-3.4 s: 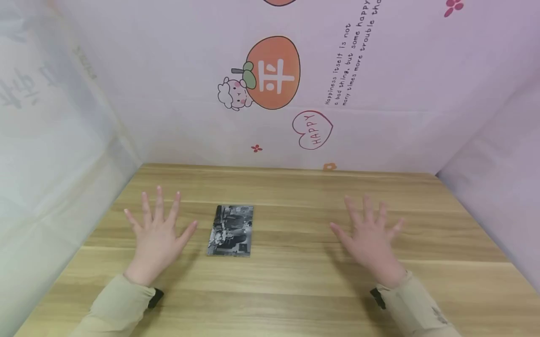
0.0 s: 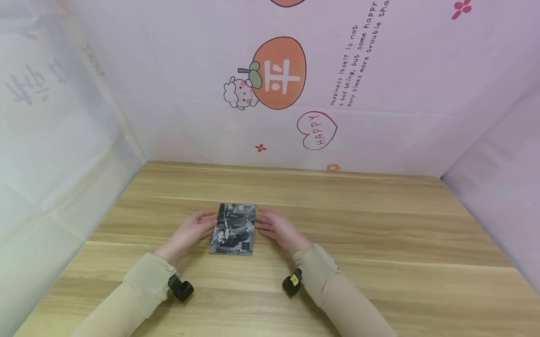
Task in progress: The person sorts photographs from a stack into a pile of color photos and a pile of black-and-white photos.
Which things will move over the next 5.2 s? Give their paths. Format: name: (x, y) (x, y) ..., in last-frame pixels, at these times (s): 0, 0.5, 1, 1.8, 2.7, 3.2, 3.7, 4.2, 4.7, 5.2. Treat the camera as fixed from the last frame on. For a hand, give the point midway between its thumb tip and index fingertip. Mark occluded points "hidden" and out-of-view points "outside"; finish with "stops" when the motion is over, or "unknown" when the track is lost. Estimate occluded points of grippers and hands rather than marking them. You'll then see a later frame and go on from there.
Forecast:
gray black-and-white scene photo: (234, 228) (235, 222) (244, 223) (277, 225) (294, 227) stops
left hand: (221, 218) (220, 216) (229, 218) (261, 218) (279, 222) (280, 223) (280, 224) (277, 216) (257, 211) (238, 207)

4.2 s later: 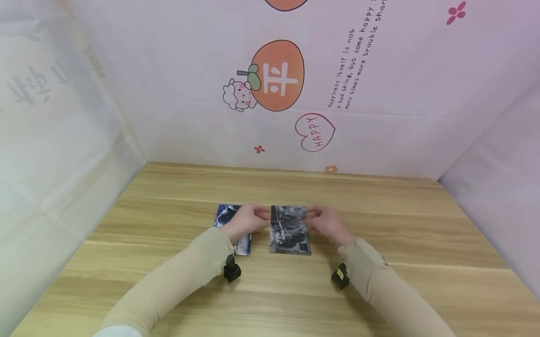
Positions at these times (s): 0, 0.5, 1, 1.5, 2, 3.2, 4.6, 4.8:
left hand: (275, 217) (255, 211) (236, 207) (219, 209) (213, 216) (218, 222) stops
right hand: (309, 218) (292, 210) (274, 206) (265, 207) (260, 216) stops

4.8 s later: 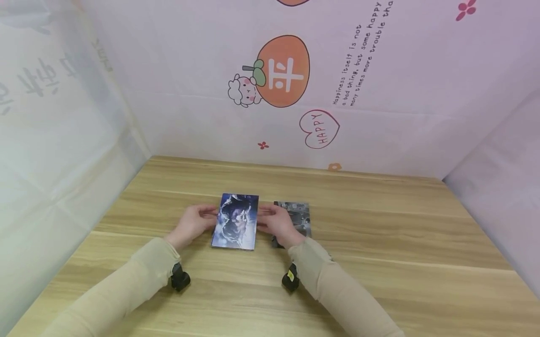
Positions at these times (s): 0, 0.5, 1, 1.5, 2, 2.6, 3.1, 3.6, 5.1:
blue and white color photo: (236, 221) (239, 222) (253, 221) (274, 220) (296, 221) (319, 224) (335, 227) (345, 228) (346, 231)
left hand: (223, 215) (227, 215) (240, 215) (261, 214) (282, 215) (305, 217) (320, 219) (331, 222) (329, 222)
right hand: (263, 212) (265, 214) (278, 212) (298, 212) (320, 213) (342, 218) (357, 221) (366, 223) (371, 220)

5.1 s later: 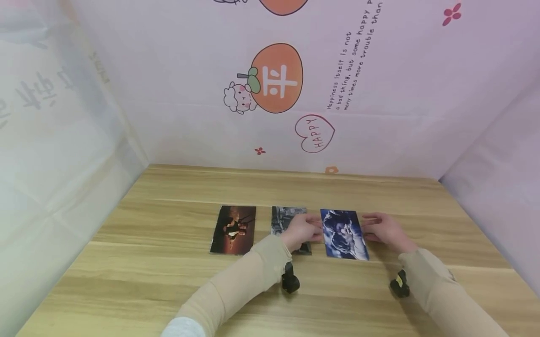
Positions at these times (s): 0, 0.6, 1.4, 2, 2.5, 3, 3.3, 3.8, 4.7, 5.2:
dark red sunset color photo: (234, 229) (234, 229) (234, 229) (234, 229) (234, 229) (234, 229) (234, 229) (235, 228) (237, 223) (244, 222)
left hand: (327, 225) (309, 218) (260, 208) (231, 205) (221, 213) (219, 215) (219, 214) (219, 215) (222, 216) (228, 216)
right hand: (368, 222) (352, 214) (309, 207) (281, 210) (268, 217) (263, 220) (260, 220) (259, 220) (260, 217) (267, 215)

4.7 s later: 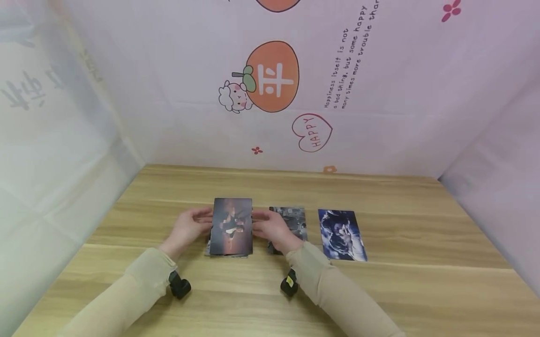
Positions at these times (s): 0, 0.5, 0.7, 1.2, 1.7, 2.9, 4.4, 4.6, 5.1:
dark red sunset color photo: (232, 226) (239, 225) (245, 224) (264, 225) (288, 222) (342, 229) (342, 234) stops
left hand: (218, 217) (224, 217) (230, 217) (249, 217) (273, 215) (326, 222) (326, 225) (326, 224) (323, 221)
right hand: (257, 219) (264, 216) (269, 214) (289, 216) (313, 212) (363, 222) (362, 228) (363, 228) (363, 220)

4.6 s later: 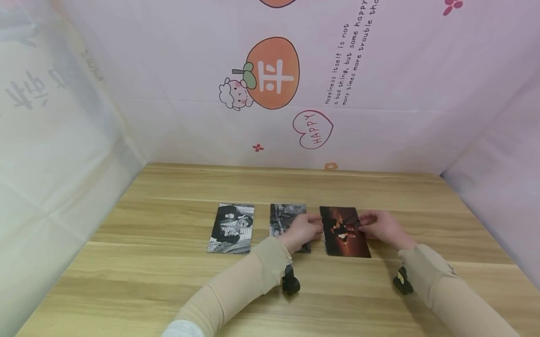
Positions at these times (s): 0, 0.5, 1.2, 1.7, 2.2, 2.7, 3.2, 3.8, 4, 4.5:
left hand: (327, 221) (324, 218) (283, 209) (246, 206) (223, 211) (220, 216) (219, 218) (218, 216) (218, 216) (221, 219)
right hand: (365, 225) (364, 217) (332, 207) (300, 203) (273, 212) (259, 221) (254, 222) (254, 221) stops

